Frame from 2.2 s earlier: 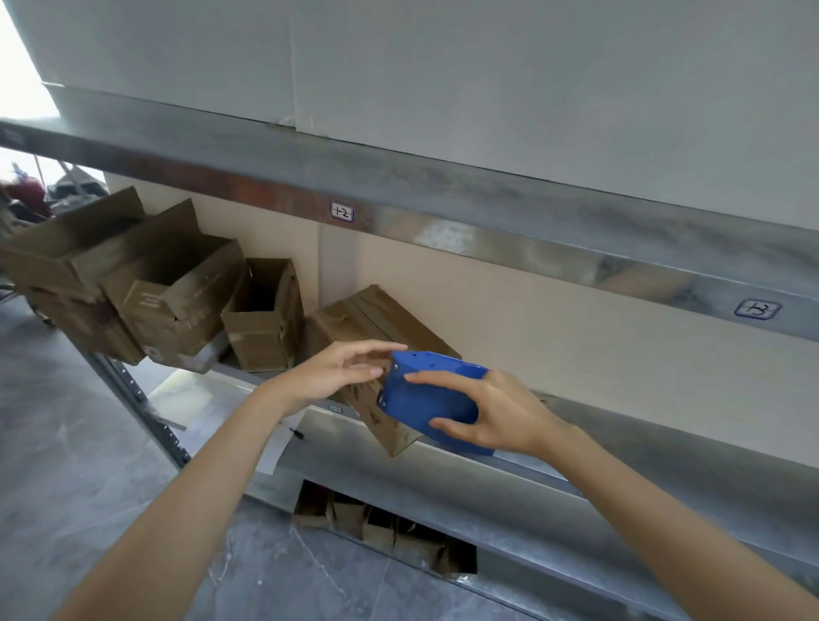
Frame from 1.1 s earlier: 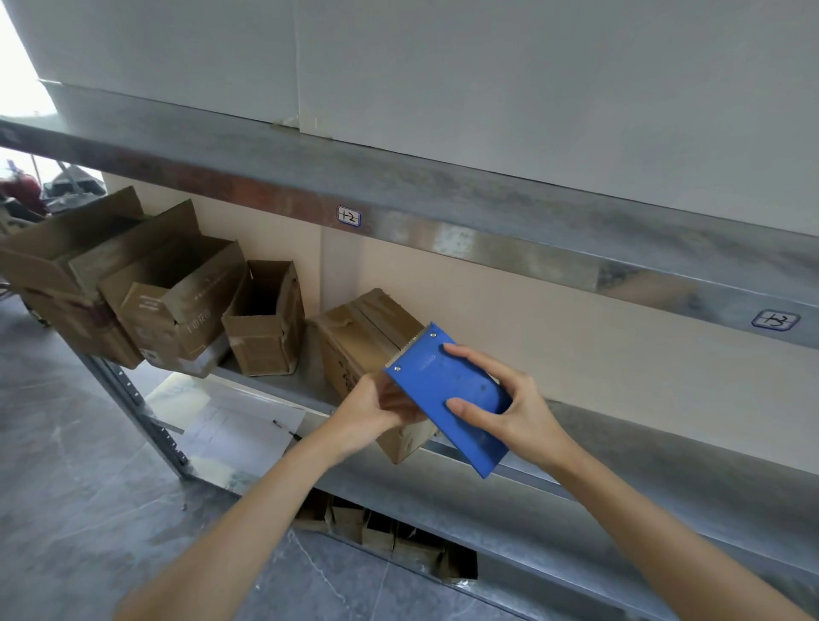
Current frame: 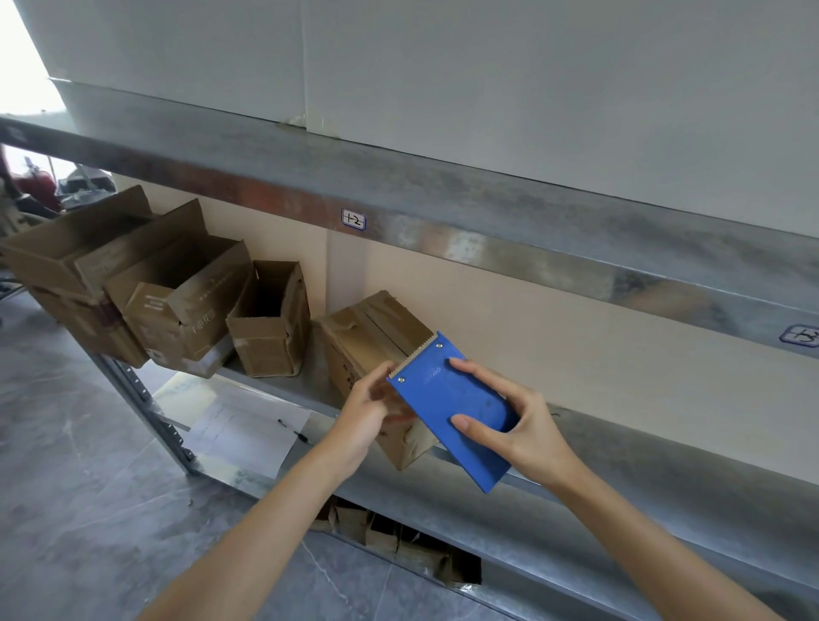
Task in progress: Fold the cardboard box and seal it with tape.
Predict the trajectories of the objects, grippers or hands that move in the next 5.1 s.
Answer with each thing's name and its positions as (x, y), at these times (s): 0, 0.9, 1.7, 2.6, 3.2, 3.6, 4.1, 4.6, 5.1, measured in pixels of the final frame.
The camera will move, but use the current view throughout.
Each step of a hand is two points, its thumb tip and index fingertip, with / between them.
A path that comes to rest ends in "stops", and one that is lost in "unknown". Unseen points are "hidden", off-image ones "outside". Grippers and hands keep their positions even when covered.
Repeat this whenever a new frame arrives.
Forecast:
blue tape dispenser: (456, 407) (463, 420) (520, 444) (555, 423) (553, 420) (551, 421) (550, 421) (550, 416) (546, 412)
left hand: (402, 392)/(418, 373) (404, 382)/(419, 372) (425, 412)/(443, 407) (364, 424)/(367, 427) (378, 417)/(374, 416) (393, 407)/(384, 371) (393, 408)/(396, 375) (396, 396)/(402, 387) (395, 405)/(398, 386)
right hand: (456, 417)/(453, 365) (462, 439)/(446, 385) (515, 461)/(483, 408) (547, 438)/(521, 394) (544, 434)/(520, 390) (545, 435)/(519, 392) (544, 434)/(519, 391) (543, 428)/(517, 384) (538, 425)/(512, 381)

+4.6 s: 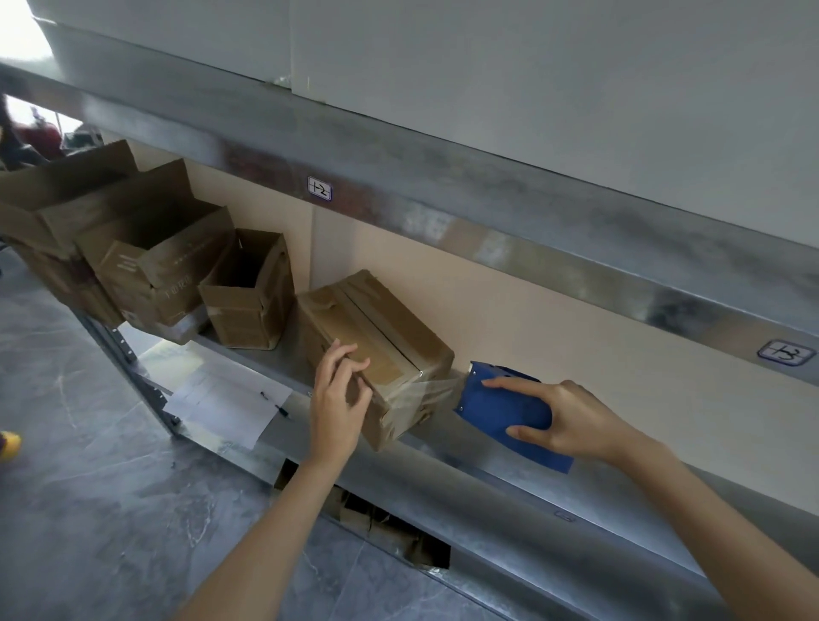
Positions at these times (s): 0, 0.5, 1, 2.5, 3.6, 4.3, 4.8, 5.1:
blue tape dispenser: (514, 414) (510, 407) (512, 404) (503, 399) (541, 397) (498, 381) (481, 373) (474, 386)
left hand: (362, 379)/(369, 371) (362, 388)/(366, 369) (376, 406)/(367, 366) (375, 421)/(355, 365) stops
right hand: (507, 425)/(484, 377) (502, 422)/(480, 374) (503, 415)/(481, 368) (491, 417)/(461, 374) (537, 419)/(512, 379) (484, 399)/(464, 350) (466, 403)/(448, 350) (465, 390)/(464, 349)

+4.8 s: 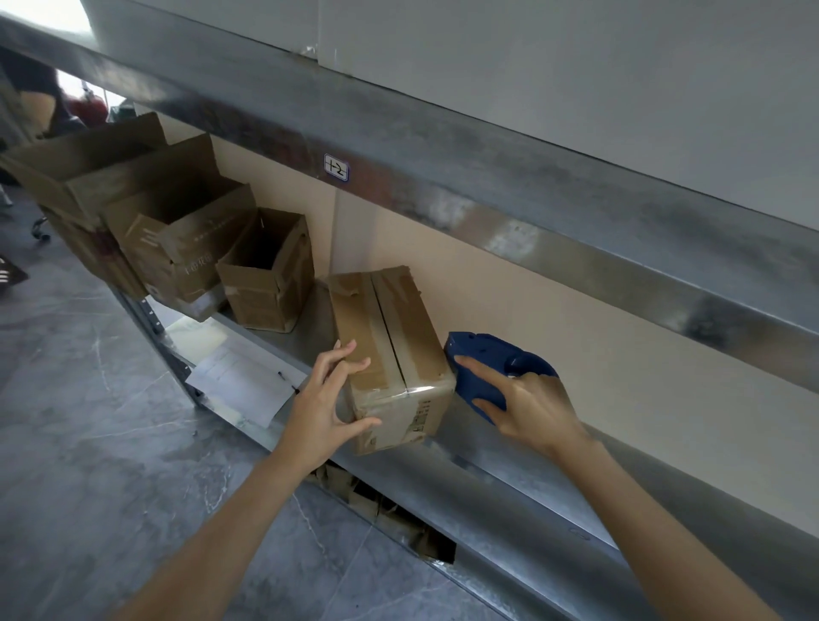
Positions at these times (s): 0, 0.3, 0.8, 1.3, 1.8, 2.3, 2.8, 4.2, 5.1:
blue tape dispenser: (499, 378) (492, 390) (492, 397) stops
left hand: (385, 418)/(370, 360) (385, 416)/(370, 356) (383, 416)/(368, 355) (385, 419)/(367, 355) (385, 407)/(372, 356) (399, 401)/(376, 355) (382, 414)/(372, 358) (369, 384)/(372, 361) (347, 402)/(371, 362)
right hand: (481, 406)/(466, 349) (481, 391)/(483, 348) (477, 403)/(485, 356) (472, 369)/(479, 330) (421, 400)/(419, 351) (407, 401)/(418, 356) (429, 398)/(420, 352) (434, 372)/(421, 356) (453, 389)/(422, 357)

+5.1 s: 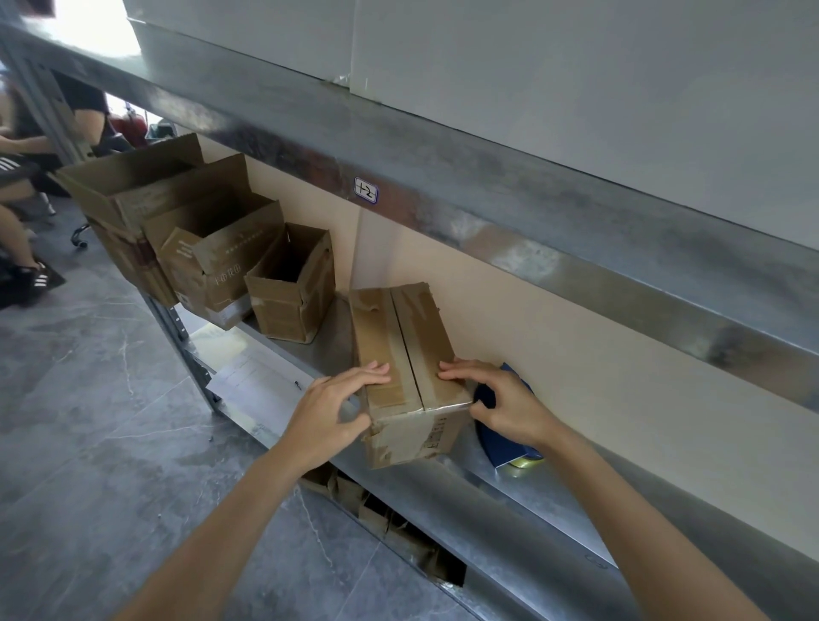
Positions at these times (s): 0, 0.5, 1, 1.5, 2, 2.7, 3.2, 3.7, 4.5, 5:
closed brown cardboard box: (406, 373) (406, 373) (406, 374) (410, 374) (414, 376) (407, 375) (397, 374) (366, 363) (363, 358) (373, 359)
left hand: (365, 414)/(390, 376) (370, 402)/(389, 378) (397, 399)/(391, 374) (420, 411)/(401, 363) (424, 412)/(403, 365) (402, 423)/(401, 367) (380, 422)/(381, 379) (318, 379)/(323, 346) (336, 370)/(319, 324) (326, 353)/(313, 304)
right hand: (470, 405)/(440, 373) (464, 386)/(441, 375) (432, 400)/(435, 372) (426, 408)/(434, 375) (430, 411)/(434, 371) (446, 410)/(437, 370) (422, 418)/(426, 376) (357, 408)/(377, 375) (372, 396)/(374, 354) (436, 374)/(451, 340)

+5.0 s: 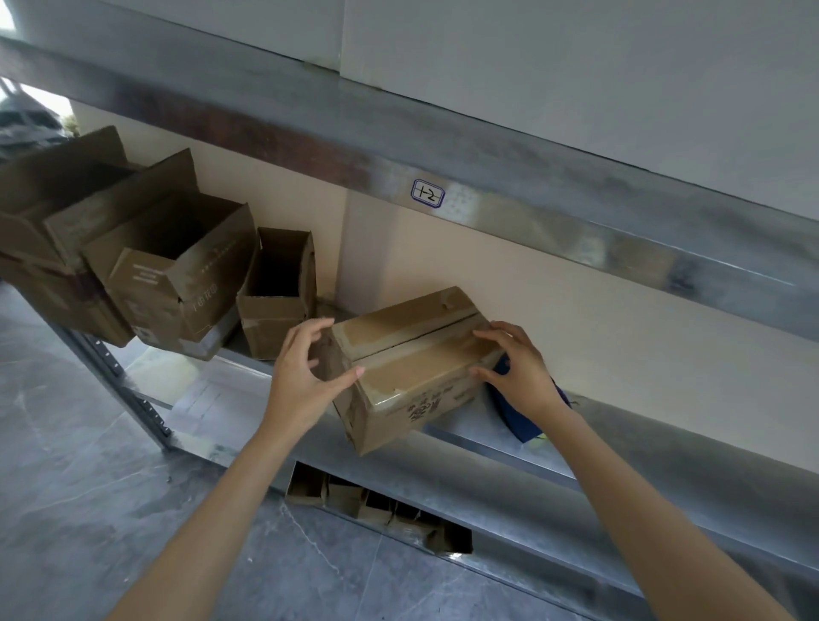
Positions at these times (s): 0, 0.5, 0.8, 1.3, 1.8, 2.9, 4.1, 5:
closed brown cardboard box: (409, 366) (426, 365) (428, 358) (431, 353) (438, 356) (459, 362) (446, 366) (434, 365)
blue tape dispenser: (522, 403) (522, 403) (522, 403) (522, 403) (522, 403) (532, 394) (569, 366) (544, 412)
left hand: (362, 369)/(334, 319) (389, 364)/(360, 326) (389, 340)/(368, 307) (388, 326)/(370, 301) (403, 336)/(373, 306) (441, 413)/(402, 375) (463, 424)/(442, 373) (463, 378)/(498, 360)
right hand: (471, 369)/(477, 332) (482, 395)/(496, 365) (488, 401)/(494, 369) (484, 409)/(481, 361) (487, 414)/(488, 357) (527, 407)/(525, 358) (563, 361)/(570, 317) (544, 426)/(519, 379)

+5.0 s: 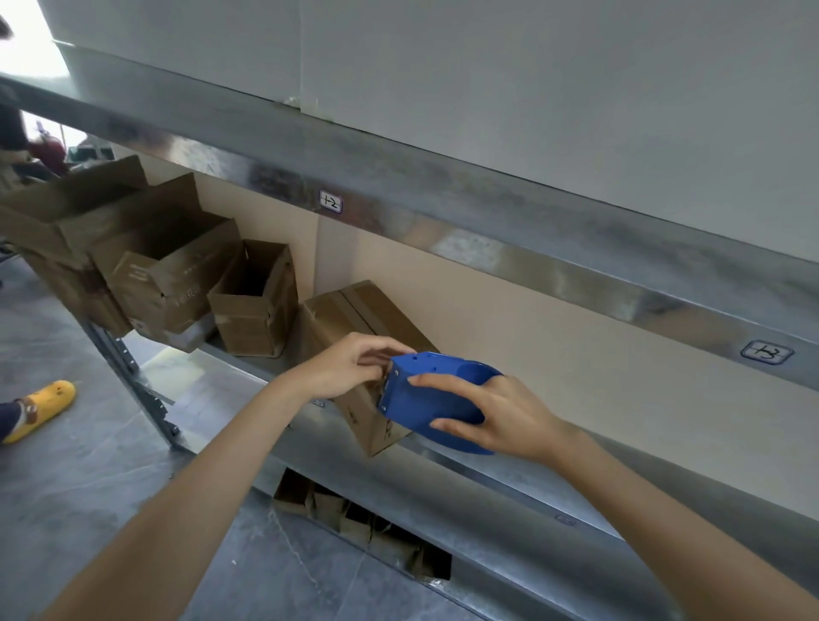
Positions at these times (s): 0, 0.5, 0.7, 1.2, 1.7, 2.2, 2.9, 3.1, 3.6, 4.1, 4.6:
blue tape dispenser: (442, 401) (420, 403) (413, 398) (460, 391) (492, 384) (513, 406) (535, 413) (532, 412) (526, 408) (522, 405) (519, 406)
left hand: (382, 370)/(415, 356) (370, 375)/(393, 356) (361, 370)/(381, 349) (341, 357)/(342, 339) (326, 357)/(326, 338) (360, 394)/(357, 371) (360, 403)/(360, 377) (362, 404)/(364, 373) (363, 404)/(365, 375) (363, 396)/(366, 382) (356, 386)/(358, 381)
right hand: (435, 412)/(416, 368) (421, 434)/(401, 371) (417, 421)/(398, 367) (451, 411)/(426, 364) (485, 402)/(458, 359) (494, 421)/(473, 371) (521, 424)/(500, 379) (517, 424)/(497, 380) (512, 418)/(494, 373) stops

